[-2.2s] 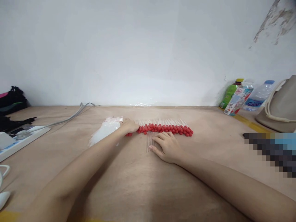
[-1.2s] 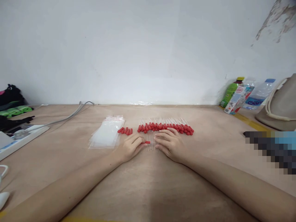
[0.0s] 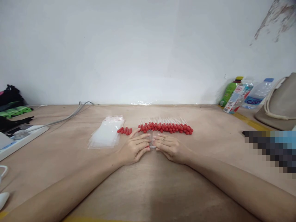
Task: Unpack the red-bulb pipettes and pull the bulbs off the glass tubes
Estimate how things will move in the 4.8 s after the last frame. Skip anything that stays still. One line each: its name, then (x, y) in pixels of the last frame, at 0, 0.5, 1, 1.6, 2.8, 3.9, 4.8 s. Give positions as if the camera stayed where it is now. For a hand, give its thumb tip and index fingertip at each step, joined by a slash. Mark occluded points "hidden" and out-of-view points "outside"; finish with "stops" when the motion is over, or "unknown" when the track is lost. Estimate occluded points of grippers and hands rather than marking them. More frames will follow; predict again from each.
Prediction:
red rubber bulb: (148, 148) (146, 149) (118, 125) (118, 126) hidden (120, 128) (120, 128)
clear glass pipette tube: (154, 147) (154, 148) (159, 132) (155, 141) (155, 143) hidden hidden
red rubber bulb: hidden hidden hidden (138, 130) (138, 125) (150, 144) (148, 147)
clear glass pipette tube: hidden hidden hidden hidden (144, 115) (154, 144) (154, 147)
left hand: (149, 148)/(151, 148) (146, 148)/(149, 148) (122, 123)/(124, 120) (124, 121)/(123, 123) (137, 127)/(134, 128) (150, 143)/(152, 141) (150, 149)/(149, 147)
right hand: (158, 149)/(152, 146) (163, 148)/(155, 145) (163, 136)/(161, 135) (154, 139)/(155, 139) (157, 137)/(158, 124) (155, 144)/(150, 142) (159, 149)/(153, 147)

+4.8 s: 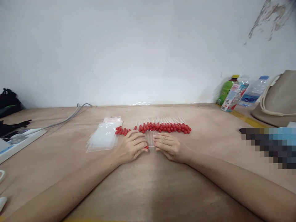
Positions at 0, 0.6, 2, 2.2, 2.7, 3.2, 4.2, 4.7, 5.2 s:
red rubber bulb: (146, 147) (119, 125) hidden (124, 119) stops
clear glass pipette tube: (153, 147) (157, 133) (155, 142) (155, 142) hidden hidden hidden hidden hidden
red rubber bulb: (135, 128) (135, 128) (134, 125) (143, 130) (149, 142) (150, 145) (149, 147) (137, 142) (120, 124)
clear glass pipette tube: hidden (137, 121) (136, 122) (149, 125) (156, 142) (156, 145) (154, 147) (161, 141) (153, 133)
left hand: (148, 149)/(148, 147) (121, 126)/(123, 124) (134, 125)/(131, 127) (140, 133)/(140, 133) (152, 146)/(154, 141) (150, 146)/(151, 146) (150, 146)/(153, 146) (142, 140)/(145, 141) (120, 125)/(125, 119)
right hand: (158, 149)/(152, 147) (161, 135)/(156, 130) (157, 135)/(155, 132) (157, 135)/(158, 122) (157, 142)/(155, 141) (157, 146)/(156, 146) (158, 147)/(153, 147) (163, 142)/(158, 141) (156, 136)/(154, 136)

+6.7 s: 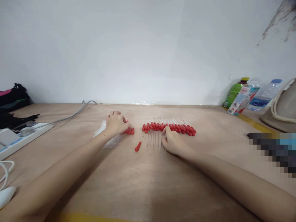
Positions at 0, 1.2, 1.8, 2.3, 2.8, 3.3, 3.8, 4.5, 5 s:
red rubber bulb: hidden (143, 129) (145, 130) (150, 137) (154, 144) (152, 146) (143, 142) (121, 121) (124, 126)
clear glass pipette tube: hidden hidden hidden (158, 135) (158, 144) (156, 146) (169, 139) (158, 132) (157, 141)
left hand: (129, 122)/(126, 122) (127, 125)/(123, 128) (148, 125)/(143, 128) (145, 139)/(145, 137) (156, 144)/(157, 141) (153, 146)/(154, 147) (145, 142)/(146, 141) (124, 122)/(123, 120) (129, 122)/(127, 125)
right hand: (167, 138)/(165, 135) (162, 135)/(163, 134) (162, 136)/(164, 141) (158, 141)/(158, 127) (158, 143)/(155, 140) (161, 146)/(157, 146) (174, 141)/(169, 139) (159, 137)/(160, 140) (153, 140)/(156, 140)

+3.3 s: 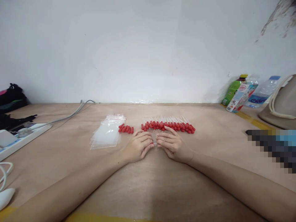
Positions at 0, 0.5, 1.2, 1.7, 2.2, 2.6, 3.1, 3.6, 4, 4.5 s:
red rubber bulb: (152, 144) (142, 141) (120, 120) (123, 125) hidden hidden hidden hidden hidden hidden
clear glass pipette tube: (156, 144) (168, 137) (157, 131) (156, 139) (159, 141) (159, 141) hidden hidden hidden hidden
red rubber bulb: hidden hidden hidden (142, 126) (143, 126) (143, 128) (144, 133) (150, 141) (152, 144) (150, 145)
clear glass pipette tube: hidden hidden hidden hidden hidden (140, 116) (155, 130) (156, 141) (156, 144) (155, 146)
left hand: (153, 145)/(153, 145) (145, 140)/(146, 140) (123, 121)/(122, 119) (128, 122)/(126, 124) (143, 123)/(138, 126) (141, 120)/(136, 124) (143, 135)/(142, 136) (152, 142)/(152, 138) (153, 144)/(154, 142) (150, 146)/(150, 146)
right hand: (160, 145)/(156, 145) (173, 140)/(168, 137) (159, 136)/(159, 138) (152, 139)/(155, 138) (163, 138)/(163, 135) (165, 138)/(162, 135) (167, 131)/(169, 121) (158, 142)/(156, 141) (159, 145)/(154, 143) (161, 147)/(155, 145)

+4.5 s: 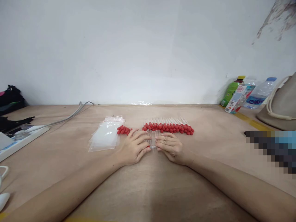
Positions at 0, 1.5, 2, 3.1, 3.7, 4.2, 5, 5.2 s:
clear glass pipette tube: (154, 147) (154, 141) hidden hidden hidden hidden hidden hidden
red rubber bulb: hidden (143, 129) (141, 126) (152, 143) (151, 147) (119, 118) hidden hidden
clear glass pipette tube: hidden hidden (143, 121) (157, 143) (157, 147) (161, 134) (157, 141) hidden
left hand: (149, 148)/(149, 148) (141, 130)/(136, 129) (140, 126)/(137, 130) (154, 144)/(154, 143) (152, 147)/(153, 147) (121, 120)/(123, 120) (135, 123)/(133, 125) (143, 125)/(139, 128)
right hand: (160, 149)/(154, 147) (151, 146)/(154, 140) (165, 139)/(164, 139) (159, 146)/(156, 143) (162, 149)/(157, 147) (167, 137)/(162, 134) (155, 145)/(157, 140) (154, 147)/(156, 141)

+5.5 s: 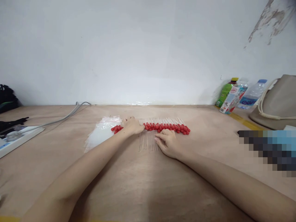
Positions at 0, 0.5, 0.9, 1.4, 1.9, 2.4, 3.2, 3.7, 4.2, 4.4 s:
red rubber bulb: (142, 128) (141, 136) (145, 140) (150, 143) (148, 146) (123, 118) (112, 125) hidden hidden hidden
clear glass pipette tube: hidden (152, 132) (154, 141) (153, 143) (153, 146) (161, 131) (137, 141) (138, 142) hidden hidden
left hand: (144, 125)/(138, 128) (140, 138)/(139, 139) (146, 144)/(147, 138) (150, 144)/(151, 143) (149, 146)/(149, 147) (124, 121)/(125, 120) (115, 122)/(114, 126) (124, 121)/(123, 122) (151, 129)/(143, 130) (147, 127)/(143, 130)
right hand: (156, 139)/(154, 138) (158, 139)/(158, 125) (157, 141)/(155, 141) (155, 145)/(152, 143) (159, 147)/(154, 147) (168, 135)/(163, 130) (130, 146)/(136, 144) (149, 141)/(151, 140) (174, 143)/(174, 145) (171, 142)/(171, 144)

